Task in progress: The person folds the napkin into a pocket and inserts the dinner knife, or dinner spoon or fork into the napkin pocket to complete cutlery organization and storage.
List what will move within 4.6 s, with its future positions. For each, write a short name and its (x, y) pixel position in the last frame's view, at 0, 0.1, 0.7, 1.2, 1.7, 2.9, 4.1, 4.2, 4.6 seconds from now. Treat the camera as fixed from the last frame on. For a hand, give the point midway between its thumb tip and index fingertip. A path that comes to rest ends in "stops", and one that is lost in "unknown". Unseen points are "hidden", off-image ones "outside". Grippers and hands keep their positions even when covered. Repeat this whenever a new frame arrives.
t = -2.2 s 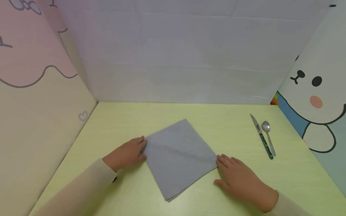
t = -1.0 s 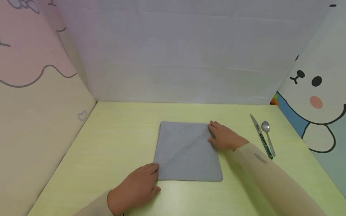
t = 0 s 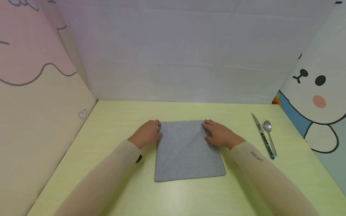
left hand: (161, 133) (160, 128) (155, 126) (159, 121) (165, 131) (161, 154) (154, 173) stops
right hand: (203, 130) (203, 130) (202, 130) (193, 137) (178, 153) (176, 183) (210, 172) stops

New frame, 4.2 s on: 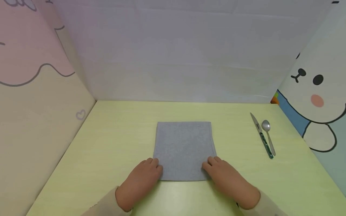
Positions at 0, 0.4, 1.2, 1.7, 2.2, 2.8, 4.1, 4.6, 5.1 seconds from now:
gray cloth napkin: (185, 151) (184, 151) (184, 147) (185, 146) (185, 144) (185, 139) stops
left hand: (153, 173) (151, 174) (155, 160) (157, 158) (156, 151) (157, 139) stops
right hand: (209, 172) (209, 172) (207, 173) (211, 168) (215, 158) (211, 141) (211, 138) (174, 156) (160, 166)

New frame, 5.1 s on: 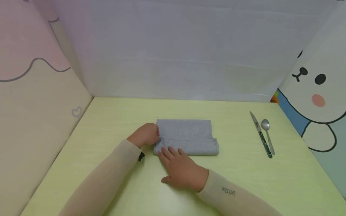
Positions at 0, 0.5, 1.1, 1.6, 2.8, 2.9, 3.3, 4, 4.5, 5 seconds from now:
left hand: (155, 139) (158, 135) (157, 133) (156, 156) (157, 161) (157, 161) (156, 160) (156, 146) (155, 131) (158, 125)
right hand: (159, 166) (161, 166) (161, 165) (161, 164) (184, 163) (187, 161) (199, 160) (204, 148) (207, 124) (204, 127)

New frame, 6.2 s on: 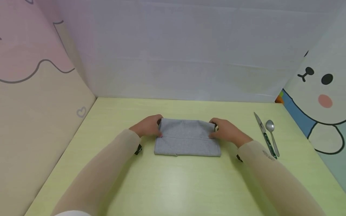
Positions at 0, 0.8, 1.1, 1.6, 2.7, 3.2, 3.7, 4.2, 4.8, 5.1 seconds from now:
gray cloth napkin: (188, 138) (188, 139) (187, 143) (186, 146) stops
left hand: (162, 130) (160, 130) (159, 136) (154, 146) (157, 153) (163, 146) (179, 153) (168, 159) (164, 153) (170, 147)
right hand: (208, 130) (212, 130) (211, 133) (212, 152) (204, 156) (185, 142) (179, 156) (193, 158) (201, 156) (184, 155)

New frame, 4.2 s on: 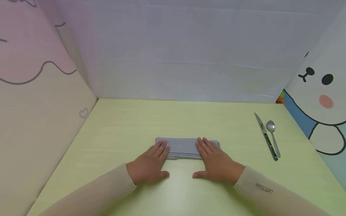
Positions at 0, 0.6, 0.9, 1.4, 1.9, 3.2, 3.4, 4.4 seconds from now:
left hand: (168, 161) (165, 154) (171, 148) (168, 150) (166, 156) (159, 151) (157, 149) (163, 151)
right hand: (193, 159) (201, 157) (184, 157) (190, 155) (203, 159) (169, 156) (168, 156) (175, 143)

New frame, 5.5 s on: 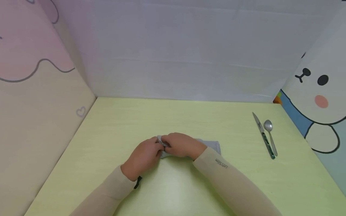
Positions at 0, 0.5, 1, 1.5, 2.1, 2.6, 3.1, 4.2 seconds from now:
left hand: (160, 153) (160, 151) (161, 152) (157, 149) (157, 147) (158, 147) (161, 146) (161, 146)
right hand: (166, 148) (163, 146) (164, 148) (164, 146) (166, 147) (170, 152) (175, 156) (178, 158)

